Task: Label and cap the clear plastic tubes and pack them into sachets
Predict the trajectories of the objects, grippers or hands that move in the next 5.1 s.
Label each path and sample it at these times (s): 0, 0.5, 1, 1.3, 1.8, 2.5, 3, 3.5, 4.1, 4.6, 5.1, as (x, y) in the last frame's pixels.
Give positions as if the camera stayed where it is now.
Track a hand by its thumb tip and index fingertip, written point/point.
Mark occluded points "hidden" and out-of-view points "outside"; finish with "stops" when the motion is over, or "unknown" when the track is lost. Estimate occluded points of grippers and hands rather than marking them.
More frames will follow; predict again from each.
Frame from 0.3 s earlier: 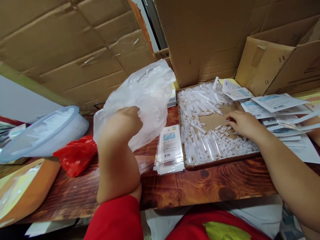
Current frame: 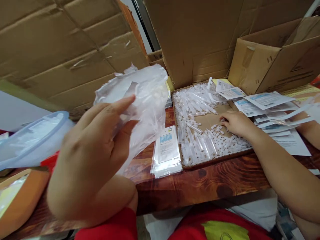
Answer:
large translucent white plastic bag: (140, 107) (130, 126) stops
clear plastic tube: hidden (197, 114) (199, 121) (197, 120) (197, 121) (200, 118) (204, 118) (206, 120) (204, 120) (202, 118) (197, 113)
clear plastic tube: hidden (191, 118) (193, 124) (190, 122) (190, 121) (191, 124) (184, 114) (190, 120) (192, 124) (190, 121) (183, 113)
left hand: (134, 121)/(135, 99) (198, 122)/(200, 118) (201, 122)/(201, 125) (199, 119)/(201, 117) (199, 111)/(199, 120) (203, 113)/(197, 118) (200, 116)/(196, 115) (203, 121)/(203, 119) (201, 124)/(199, 124) (199, 122)/(195, 121) (195, 114)/(193, 115)
right hand: (222, 121)/(219, 120) (220, 120)/(214, 120) (214, 124)/(212, 126) (210, 125)/(201, 124) (208, 130)/(196, 129) (210, 121)/(203, 117) (215, 122)/(212, 117) (215, 117)/(217, 118) (210, 113)/(214, 122) (209, 112)/(211, 121) (221, 116)/(218, 115)

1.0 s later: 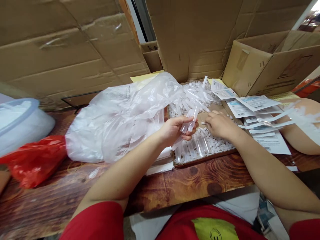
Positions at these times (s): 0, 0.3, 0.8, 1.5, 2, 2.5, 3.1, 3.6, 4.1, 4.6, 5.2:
clear plastic tube: (194, 119) (191, 118) (192, 119) (195, 116) (199, 116) (200, 118) (198, 118) (197, 116) (192, 111) (198, 117) (198, 120)
clear plastic tube: (187, 121) (184, 119) (184, 119) (186, 122) (178, 111) (184, 118) (186, 122) (184, 119) (177, 111) (181, 113) (183, 117)
left hand: (195, 120)/(195, 123) (194, 117)/(196, 116) (194, 109)/(193, 118) (199, 111)/(191, 116) (195, 113)/(191, 113) (197, 119)/(197, 118) (195, 122)/(193, 122) (194, 120)/(189, 119) (190, 112)/(188, 112) (195, 115)/(193, 117) (197, 119)/(195, 121)
right hand: (207, 123)/(205, 125) (204, 124)/(195, 122) (202, 129)/(191, 127) (204, 120)/(198, 115) (209, 121)/(207, 115) (209, 116)/(212, 117) (205, 112)/(208, 120) (204, 111)/(204, 120) (214, 115)/(212, 114) (206, 120)/(204, 116) (203, 120)/(205, 124)

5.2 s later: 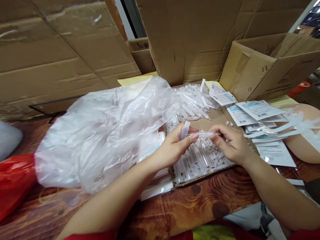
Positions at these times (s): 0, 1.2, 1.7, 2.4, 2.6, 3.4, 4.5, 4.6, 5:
clear plastic tube: (202, 134) (198, 97) hidden hidden hidden hidden hidden hidden hidden
clear plastic tube: (185, 130) (164, 115) (167, 116) (182, 129) (183, 130) (186, 136) (169, 120) (176, 124) (189, 135)
left hand: (202, 134)/(197, 133) (173, 110)/(166, 119) (177, 114)/(172, 118) (186, 122)/(174, 137) (186, 122)/(175, 137) (187, 128)/(173, 143) (173, 123)/(169, 126) (179, 127)/(175, 130) (190, 139)/(189, 140)
right hand: (209, 136)/(210, 139) (201, 99)/(201, 100) (203, 128)/(201, 129) (186, 133)/(195, 127) (190, 133)/(196, 130) (192, 142)/(197, 147) (226, 135)/(221, 135) (216, 129)/(214, 126) (198, 137)/(200, 133)

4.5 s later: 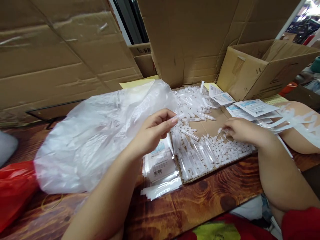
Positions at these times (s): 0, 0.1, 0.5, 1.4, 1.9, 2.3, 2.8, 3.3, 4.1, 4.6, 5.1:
clear plastic tube: (177, 118) (184, 121) (196, 132) (198, 135) (197, 113) hidden hidden hidden hidden hidden hidden
clear plastic tube: hidden hidden hidden hidden hidden (163, 118) (176, 122) (184, 134) (190, 136) (199, 132) (197, 131)
left hand: (182, 120)/(177, 124) (187, 124)/(183, 127) (198, 134)/(195, 137) (200, 139)/(192, 138) (178, 134)/(180, 119) (163, 124)/(156, 103) (176, 126)/(177, 120) (183, 149)/(187, 146) (191, 140)/(191, 137) (198, 135)/(193, 137) (199, 133)/(191, 136)
right hand: (227, 132)/(222, 132) (219, 126)/(216, 124) (205, 132)/(206, 128) (201, 138)/(203, 138) (197, 107)/(206, 118) (206, 119)/(205, 120) (206, 128)/(202, 130) (204, 128)/(202, 130) (209, 128)/(212, 128) (212, 127)/(211, 127) (207, 127)/(206, 127)

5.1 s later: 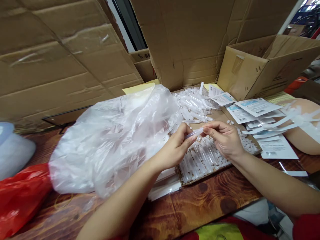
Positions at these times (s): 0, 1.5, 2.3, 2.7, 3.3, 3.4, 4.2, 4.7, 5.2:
clear plastic tube: (194, 133) (192, 132) (198, 133) (196, 137) (194, 136) (193, 122) hidden hidden hidden
left hand: (197, 135)/(189, 138) (192, 133)/(188, 135) (197, 136)/(190, 138) (199, 139)/(192, 141) (193, 138)/(192, 137) (186, 132)/(184, 124) (164, 129)/(163, 121) stops
right hand: (203, 130)/(204, 129) (205, 133)/(202, 130) (201, 133)/(203, 134) (200, 132)/(207, 143) (197, 130)/(204, 137) (197, 119)/(205, 124) (210, 129)/(209, 131) (225, 144)/(222, 144) (233, 153)/(226, 152)

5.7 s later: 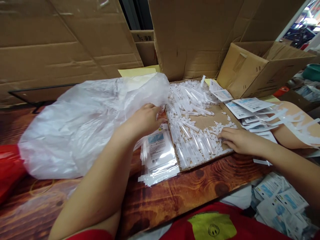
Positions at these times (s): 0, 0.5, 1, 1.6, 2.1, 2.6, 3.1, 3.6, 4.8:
large translucent white plastic bag: (91, 125) (91, 125) (91, 125) (91, 125) (91, 125) (91, 125) (89, 126) (87, 127) (102, 126)
left hand: (164, 119)/(162, 112) (165, 119)/(162, 112) (164, 120)/(161, 112) (165, 120)/(162, 114) (166, 120)/(163, 116) (163, 120)/(160, 114) (153, 111)/(148, 104) (151, 110)/(148, 102) (162, 158)/(161, 145)
right hand: (225, 140)/(218, 140) (223, 127)/(216, 127) (213, 115)/(214, 115) (219, 134)/(221, 130) (215, 144)/(216, 133) (214, 145)/(214, 134) (219, 140)/(218, 139) (221, 138)/(218, 137) (220, 120)/(223, 121)

